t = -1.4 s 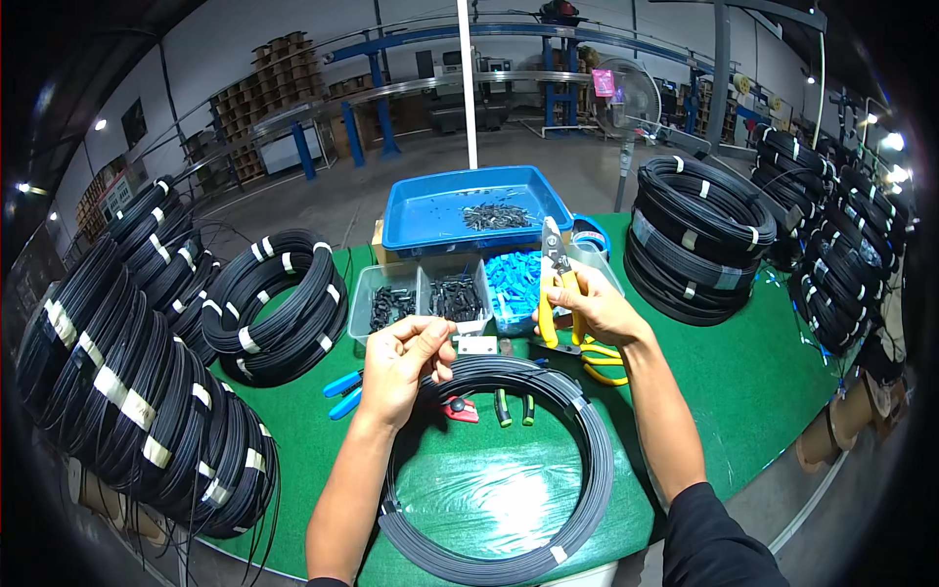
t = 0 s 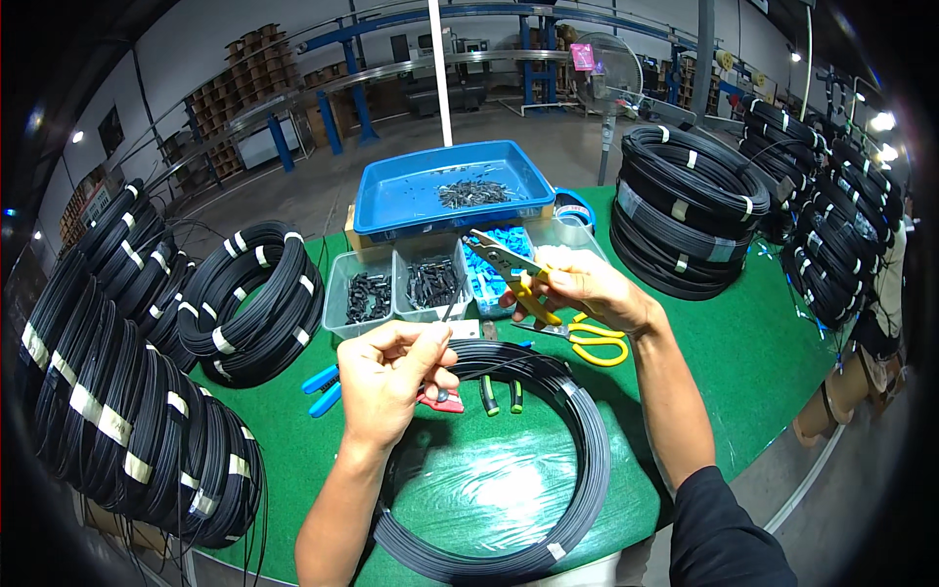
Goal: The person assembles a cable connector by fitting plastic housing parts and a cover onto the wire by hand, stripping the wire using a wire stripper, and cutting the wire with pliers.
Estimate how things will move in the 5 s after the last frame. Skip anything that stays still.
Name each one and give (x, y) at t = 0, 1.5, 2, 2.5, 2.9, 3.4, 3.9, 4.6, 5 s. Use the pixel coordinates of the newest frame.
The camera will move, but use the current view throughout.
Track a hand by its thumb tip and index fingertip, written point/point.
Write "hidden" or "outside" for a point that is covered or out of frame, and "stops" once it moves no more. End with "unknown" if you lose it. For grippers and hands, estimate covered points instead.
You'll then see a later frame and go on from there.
right hand: (549, 276)/(517, 298) (527, 292)/(532, 311) (528, 292)/(532, 314) (525, 291)/(527, 315) (524, 292)/(529, 316) (525, 291)/(533, 316) (524, 291)/(540, 315) (544, 300)/(567, 303) (544, 296)/(567, 305)

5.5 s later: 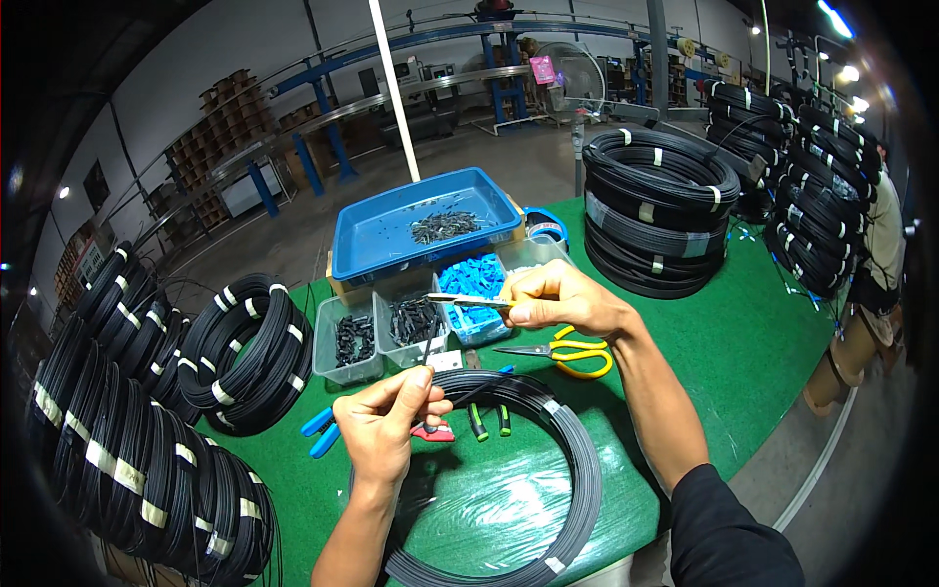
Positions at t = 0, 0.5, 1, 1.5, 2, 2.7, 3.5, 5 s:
yellow-handled wire stripper: (489, 302) (567, 226) (489, 193) (461, 211) (472, 212) (538, 342) (566, 392) hidden
coiled black cable with free end: (424, 365) (421, 360) (405, 258) (410, 266) (401, 269) (403, 355) (420, 347) hidden
left hand: (421, 374)/(428, 369) (414, 365)/(423, 364) (400, 260)/(413, 266) (406, 263)/(418, 272) (399, 268)/(411, 277) (390, 356)/(404, 356) (416, 350)/(417, 339) (416, 421)/(292, 290)
right hand: (512, 317)/(541, 325) (569, 277)/(570, 259) (505, 221)/(519, 204) (473, 237)/(484, 220) (481, 234)/(492, 226) (541, 350)/(538, 332) (466, 362)/(456, 340) unknown

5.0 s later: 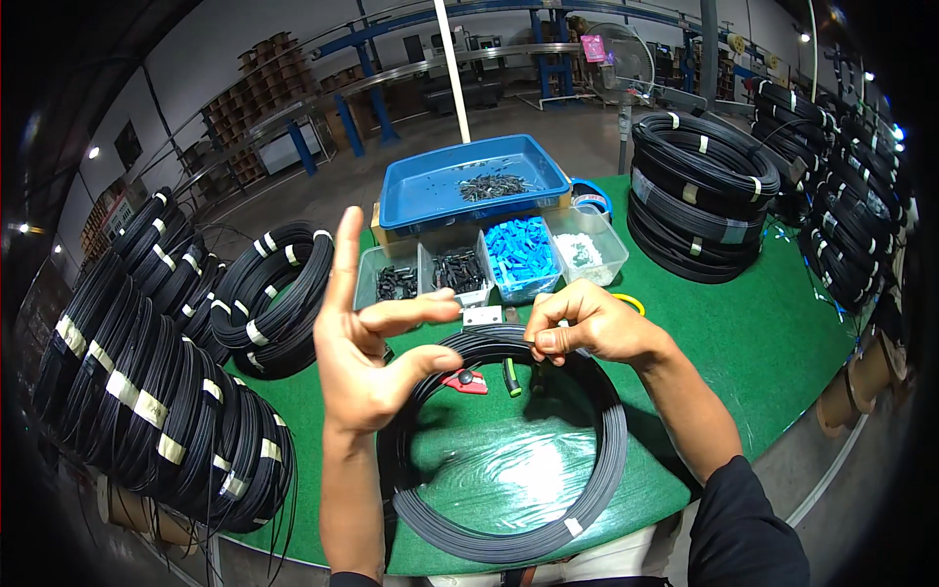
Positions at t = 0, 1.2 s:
left hand: (466, 356)/(352, 221) (511, 365)/(504, 387)

